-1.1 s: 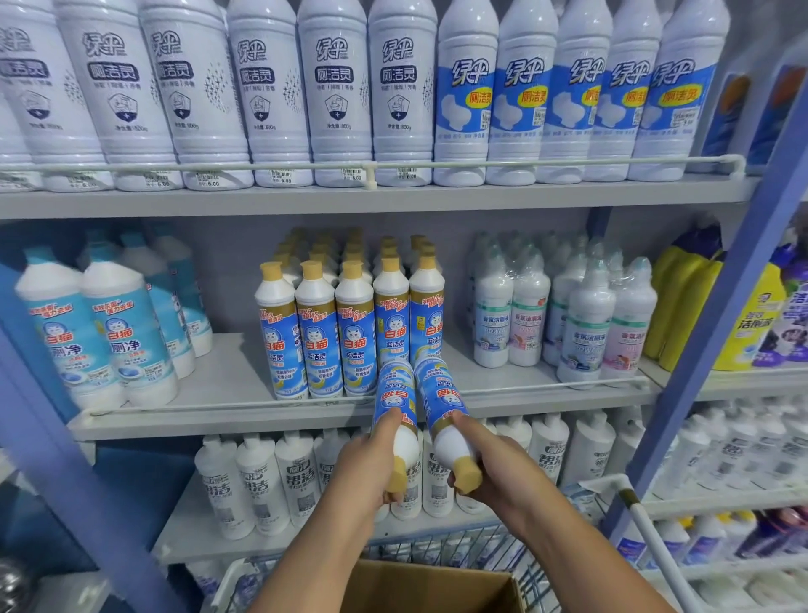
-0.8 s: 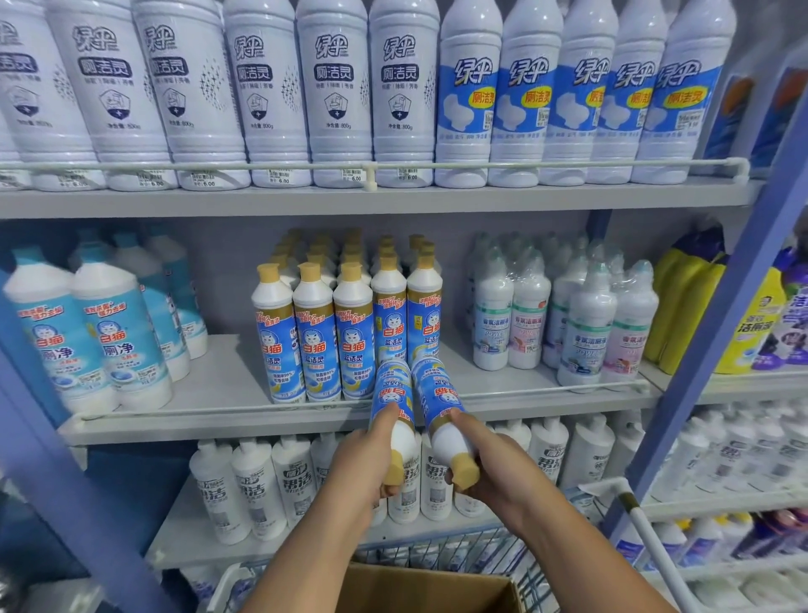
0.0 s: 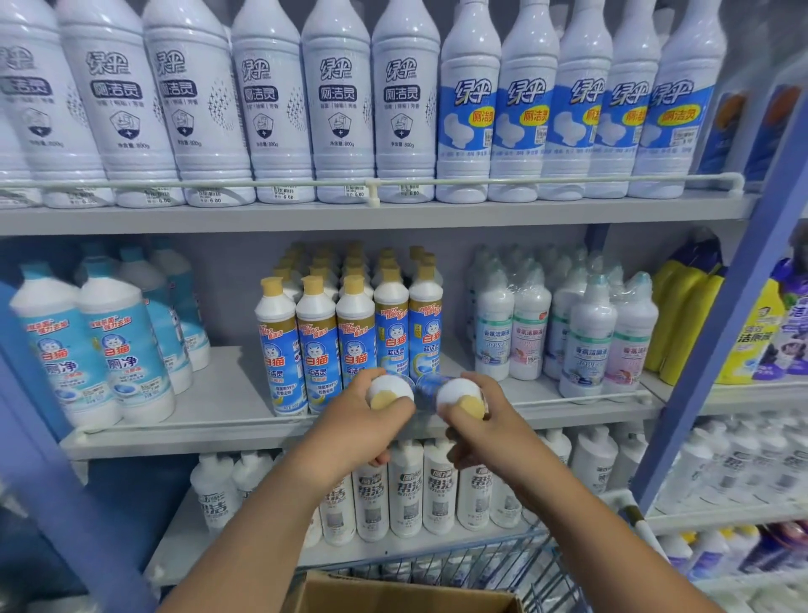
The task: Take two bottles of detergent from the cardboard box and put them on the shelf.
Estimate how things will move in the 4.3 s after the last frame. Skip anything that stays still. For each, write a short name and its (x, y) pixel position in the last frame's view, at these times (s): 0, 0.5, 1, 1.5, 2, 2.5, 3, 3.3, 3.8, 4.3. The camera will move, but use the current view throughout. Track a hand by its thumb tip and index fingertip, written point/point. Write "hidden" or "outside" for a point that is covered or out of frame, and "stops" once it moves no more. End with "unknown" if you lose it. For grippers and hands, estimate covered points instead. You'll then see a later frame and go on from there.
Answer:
blue-labeled white detergent bottle with yellow cap: (391, 397) (396, 362) (395, 345) stops
blue-labeled white detergent bottle with yellow cap: (452, 397) (432, 361) (432, 344) stops
left hand: (404, 403)/(395, 373) (408, 320)/(386, 336) (405, 284)/(392, 282) (399, 284)/(406, 271) (408, 290)/(394, 286) (400, 290)/(400, 282) (414, 291)/(389, 285) (413, 294)/(393, 278) stops
right hand: (438, 408)/(450, 379) (427, 322)/(438, 339) (426, 285)/(439, 285) (432, 285)/(423, 273) (425, 289)/(441, 288) (427, 289)/(428, 272) (422, 287)/(444, 288) stops

